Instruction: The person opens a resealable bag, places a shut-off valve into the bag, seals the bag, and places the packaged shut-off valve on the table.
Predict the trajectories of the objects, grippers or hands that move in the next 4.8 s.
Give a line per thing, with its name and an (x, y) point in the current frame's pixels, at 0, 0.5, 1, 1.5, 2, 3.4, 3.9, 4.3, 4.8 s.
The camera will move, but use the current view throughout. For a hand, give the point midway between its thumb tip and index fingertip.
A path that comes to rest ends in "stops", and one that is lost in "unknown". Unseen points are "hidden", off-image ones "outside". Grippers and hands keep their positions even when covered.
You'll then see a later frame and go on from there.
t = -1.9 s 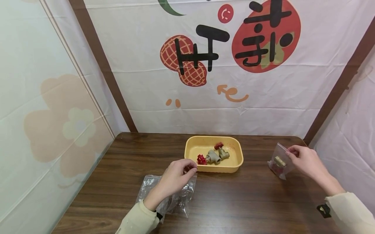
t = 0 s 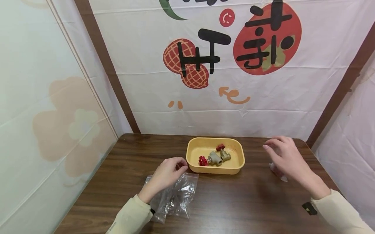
empty clear resealable bag: (181, 196) (181, 196) (181, 196) (181, 196) (181, 194) (190, 197) (194, 194) (194, 192) (193, 187)
left hand: (180, 167) (177, 167) (174, 168) (174, 172) (173, 174) (183, 173) (190, 172) (193, 171) (197, 172)
right hand: (256, 147) (229, 155) (211, 163) (202, 168) (199, 170) (194, 169) (197, 173) (197, 175) (198, 178)

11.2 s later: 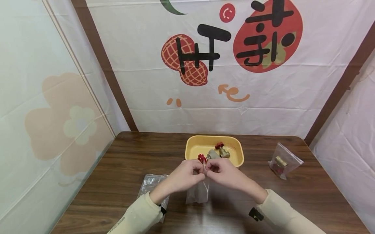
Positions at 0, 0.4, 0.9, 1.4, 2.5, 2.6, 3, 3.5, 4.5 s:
empty clear resealable bag: (199, 187) (197, 188) (195, 185) (197, 182) (211, 182) (211, 182) (209, 183) (210, 184) (208, 189)
left hand: (193, 176) (192, 175) (191, 173) (189, 172) (209, 173) (209, 173) (206, 169) (208, 175) (202, 178)
right hand: (199, 173) (202, 173) (208, 174) (212, 174) (207, 169) (207, 168) (205, 171) (208, 173) (212, 172)

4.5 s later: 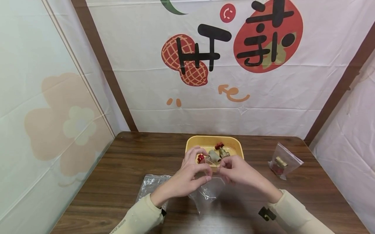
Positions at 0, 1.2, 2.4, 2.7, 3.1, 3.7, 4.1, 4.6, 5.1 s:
empty clear resealable bag: (208, 189) (206, 188) (208, 182) (208, 174) (208, 174) (204, 179) (203, 182) stops
left hand: (202, 178) (200, 176) (204, 172) (199, 172) (199, 173) (201, 163) (201, 168) (201, 173) (202, 171)
right hand: (212, 172) (215, 173) (204, 170) (206, 162) (209, 158) (198, 172) (195, 174) (203, 183) (205, 180)

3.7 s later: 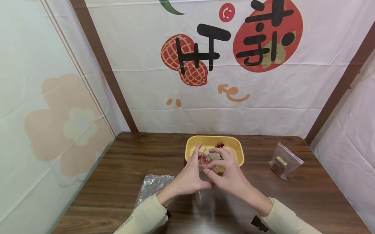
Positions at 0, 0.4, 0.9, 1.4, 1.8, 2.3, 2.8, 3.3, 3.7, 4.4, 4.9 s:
left hand: (201, 163) (201, 167) (201, 172) (202, 171) (201, 171) (197, 171) stops
right hand: (198, 171) (195, 174) (202, 183) (205, 180) (208, 175) (218, 147) (213, 140) (207, 147) (208, 152) (209, 158) (208, 159)

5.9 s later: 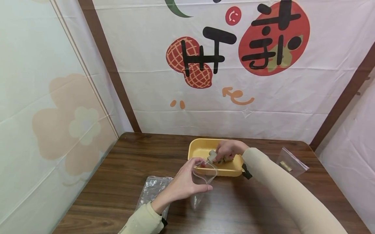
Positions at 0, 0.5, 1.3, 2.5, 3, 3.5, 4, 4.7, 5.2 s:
grey shut-off valve with red handwheel: (210, 159) (210, 159) (209, 157) (213, 152) (217, 150) (219, 148) (222, 145) (223, 145) (221, 150)
right hand: (210, 158) (209, 159) (206, 160) (212, 152) (216, 149) (219, 147) (221, 144) (220, 142) (219, 147)

